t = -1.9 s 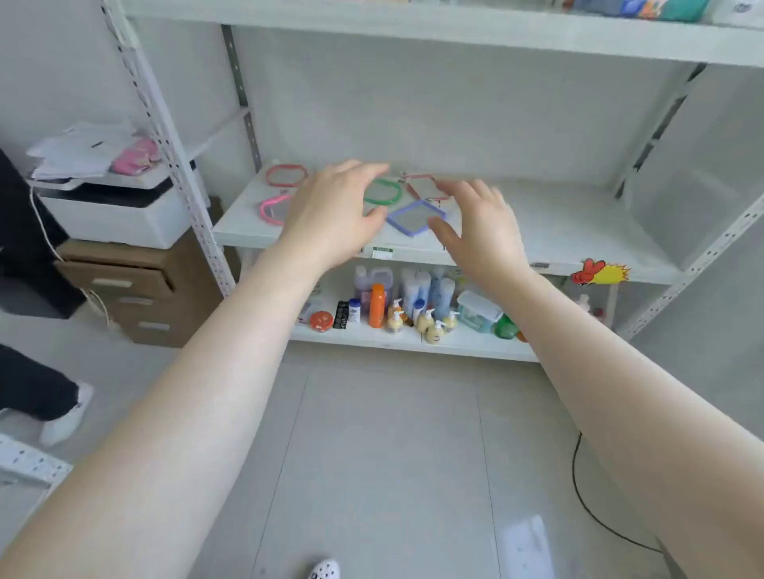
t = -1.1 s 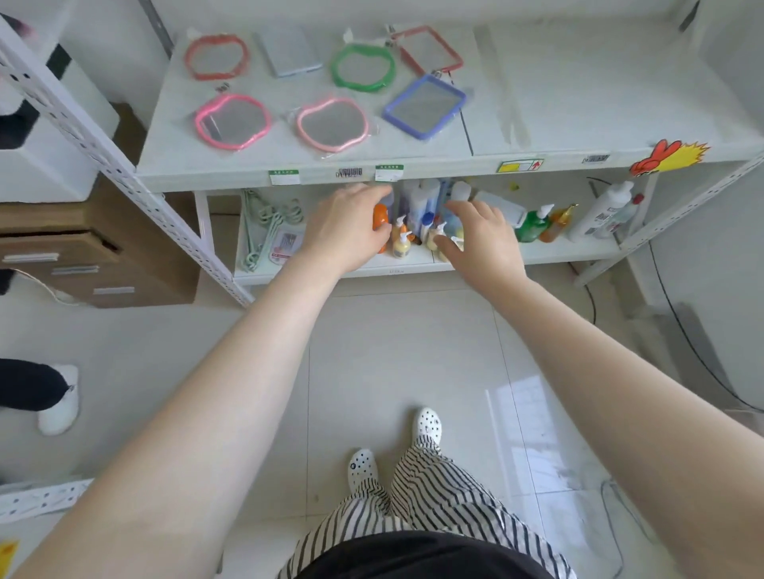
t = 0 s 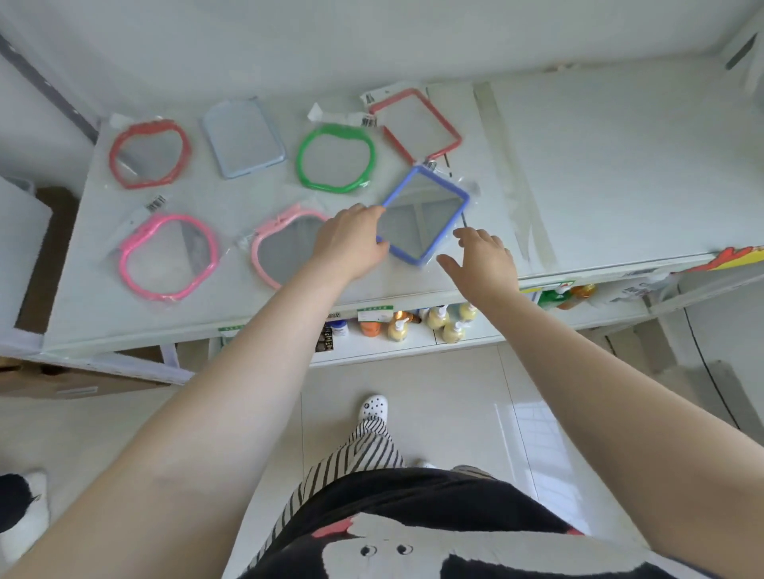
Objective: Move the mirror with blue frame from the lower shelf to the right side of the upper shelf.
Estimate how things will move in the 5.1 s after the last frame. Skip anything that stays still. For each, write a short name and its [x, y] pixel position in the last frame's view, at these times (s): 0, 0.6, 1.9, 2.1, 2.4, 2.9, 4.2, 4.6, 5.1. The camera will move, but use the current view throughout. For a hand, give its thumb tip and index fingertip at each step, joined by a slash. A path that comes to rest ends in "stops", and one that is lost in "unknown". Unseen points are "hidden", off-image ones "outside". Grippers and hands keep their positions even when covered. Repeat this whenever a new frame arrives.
blue-framed rectangular mirror: [421, 215] [425, 222] outside outside outside outside [716, 112] [703, 115] [700, 112]
left hand: [382, 239]/[380, 208] [389, 236]/[381, 229] outside/[762, 246] outside outside outside [733, 139]/[745, 126] [725, 142]/[701, 125] [740, 156]/[724, 130]
right hand: [443, 255]/[458, 230] [426, 257]/[446, 260] outside outside outside outside [759, 130]/outside [752, 134]/[763, 121] outside

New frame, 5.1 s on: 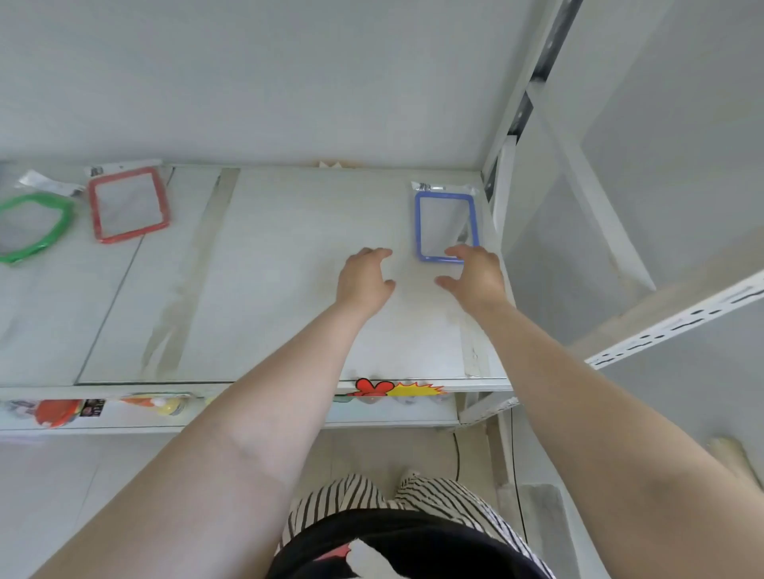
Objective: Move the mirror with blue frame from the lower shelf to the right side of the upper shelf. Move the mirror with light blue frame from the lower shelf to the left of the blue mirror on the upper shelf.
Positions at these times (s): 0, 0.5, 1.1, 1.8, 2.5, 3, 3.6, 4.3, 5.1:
left hand: [389, 278]/[386, 249] [291, 376]/[296, 335] [70, 549]/[91, 494] outside outside outside outside outside outside
right hand: [437, 278]/[448, 252] [369, 363]/[364, 328] [153, 510]/[158, 457] outside outside outside outside outside outside

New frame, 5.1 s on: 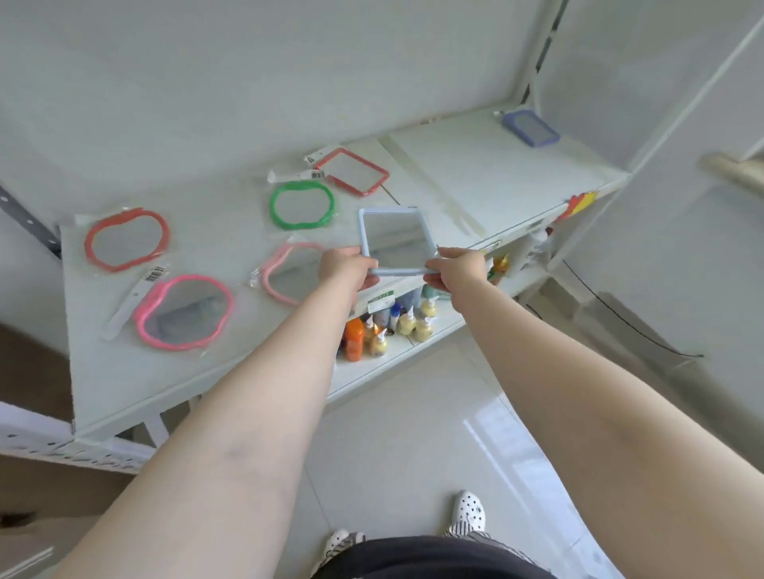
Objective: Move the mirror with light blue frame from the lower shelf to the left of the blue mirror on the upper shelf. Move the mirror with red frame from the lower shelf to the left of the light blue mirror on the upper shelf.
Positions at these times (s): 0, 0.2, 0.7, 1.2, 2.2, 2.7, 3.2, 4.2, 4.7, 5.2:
light blue rectangular mirror: [398, 240] [476, 241] [596, 237] [616, 184] [540, 125] [508, 129] [501, 138] stops
left hand: [374, 267]/[368, 253] [452, 265]/[450, 249] [583, 251]/[576, 237] [603, 194]/[597, 188] [550, 137]/[530, 133] [511, 137]/[496, 139] [506, 148]/[490, 151] [519, 147]/[490, 132] [524, 134]/[507, 125] [527, 171]/[513, 161]
right hand: [430, 263]/[438, 253] [505, 269]/[513, 260] [626, 262]/[626, 256] [646, 204]/[644, 198] [574, 130]/[566, 126] [538, 129]/[533, 127] [534, 134]/[528, 130] [533, 136]/[533, 130] [548, 124]/[543, 116] [547, 158]/[530, 150]

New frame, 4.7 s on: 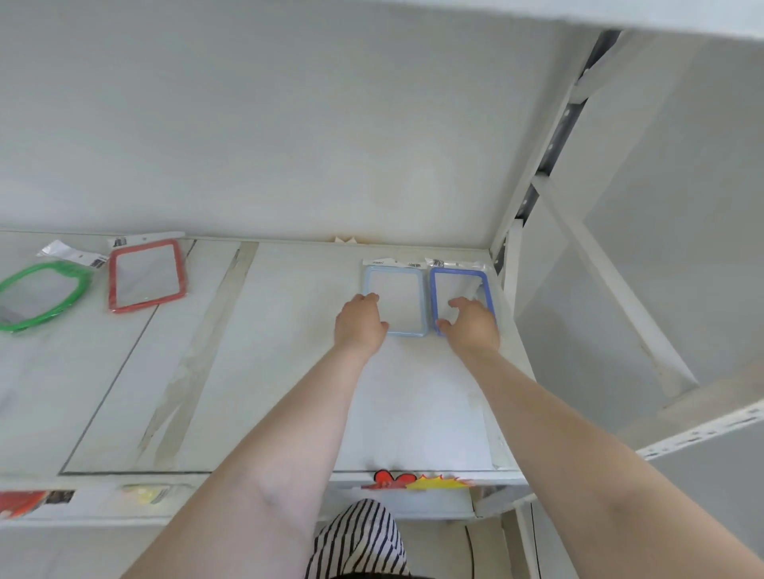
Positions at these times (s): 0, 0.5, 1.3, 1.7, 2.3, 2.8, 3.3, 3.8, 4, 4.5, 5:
red-framed rectangular mirror: [147, 276] [147, 276] [147, 276] [147, 276] [147, 276] [147, 276] [147, 274] [129, 289] [115, 280] [33, 370] outside
left hand: [382, 319]/[373, 293] [245, 402]/[262, 369] outside outside outside outside/[30, 316] [91, 317]/[99, 304] [63, 309]/[67, 303] [36, 318]/[50, 301] outside outside
right hand: [443, 318]/[453, 300] [316, 393]/[310, 362] outside outside [15, 354]/[43, 328] [69, 322]/[98, 300] [143, 301]/[166, 283] [126, 307]/[150, 310] [111, 310]/[109, 312] outside outside

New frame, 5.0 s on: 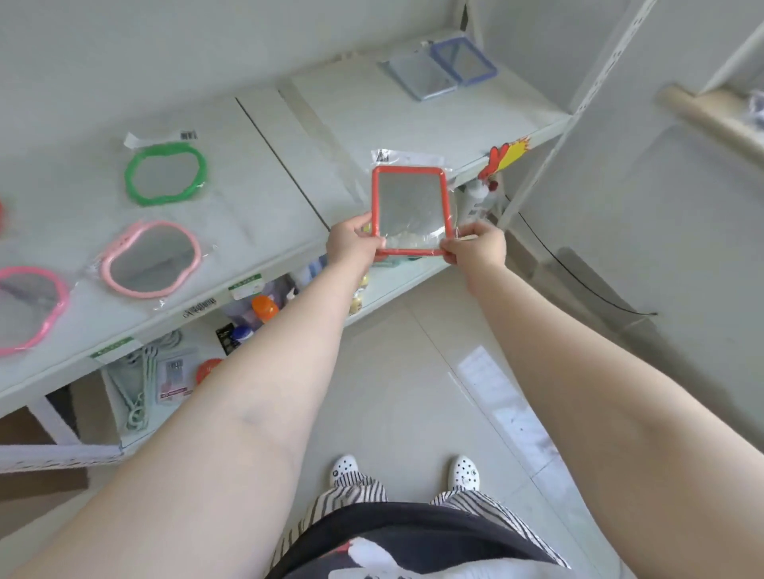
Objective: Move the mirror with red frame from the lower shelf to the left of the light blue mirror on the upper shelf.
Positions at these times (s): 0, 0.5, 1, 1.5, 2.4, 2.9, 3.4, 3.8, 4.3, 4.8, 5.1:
red-framed rectangular mirror: [412, 211] [545, 246] [541, 174] [503, 111] [390, 83] [379, 90] stops
left hand: [383, 247]/[372, 215] [525, 278]/[507, 249] [518, 203]/[506, 177] [487, 135]/[475, 116] [386, 96]/[376, 89] [373, 102]/[364, 99] [409, 101]/[365, 83] [404, 99]/[363, 83] [404, 99]/[366, 84] [427, 92]/[414, 75] [425, 84]/[411, 71]
right hand: [445, 245]/[455, 238] [588, 273]/[595, 269] [587, 197]/[589, 191] [544, 123]/[545, 116] [421, 79]/[422, 80] [411, 91]/[409, 92] [422, 88]/[422, 70] [421, 90]/[420, 82] [422, 86]/[421, 73] [450, 76]/[451, 61] [450, 68]/[451, 57]

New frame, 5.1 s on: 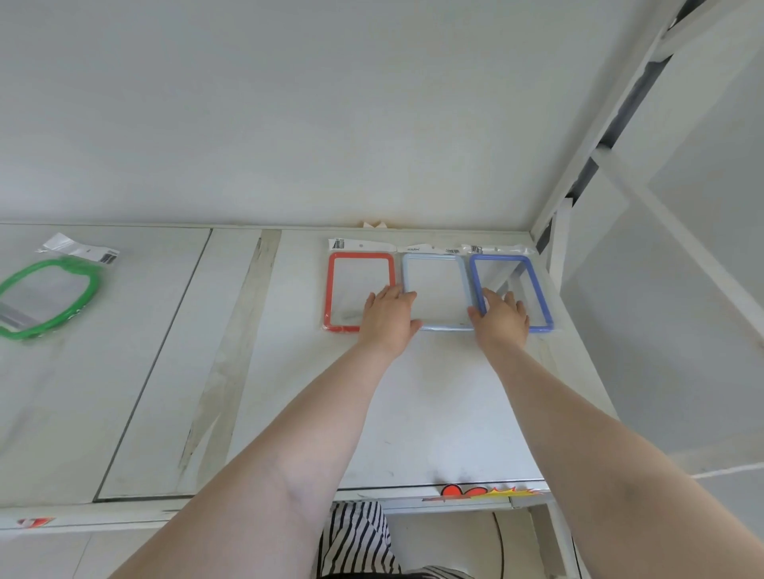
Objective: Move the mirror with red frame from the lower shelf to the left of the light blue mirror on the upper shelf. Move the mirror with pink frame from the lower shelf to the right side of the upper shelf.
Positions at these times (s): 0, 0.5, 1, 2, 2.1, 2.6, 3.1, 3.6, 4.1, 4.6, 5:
light pink apple-shaped mirror: outside outside outside outside outside outside outside outside outside outside [511, 540]
left hand: [417, 318]/[411, 290] [338, 371]/[346, 338] [170, 463]/[193, 411] outside outside outside outside outside outside outside/[363, 575] [502, 482]/[463, 443]
right hand: [474, 307]/[488, 289] [407, 363]/[403, 335] [264, 446]/[259, 412] outside outside outside outside outside outside outside outside

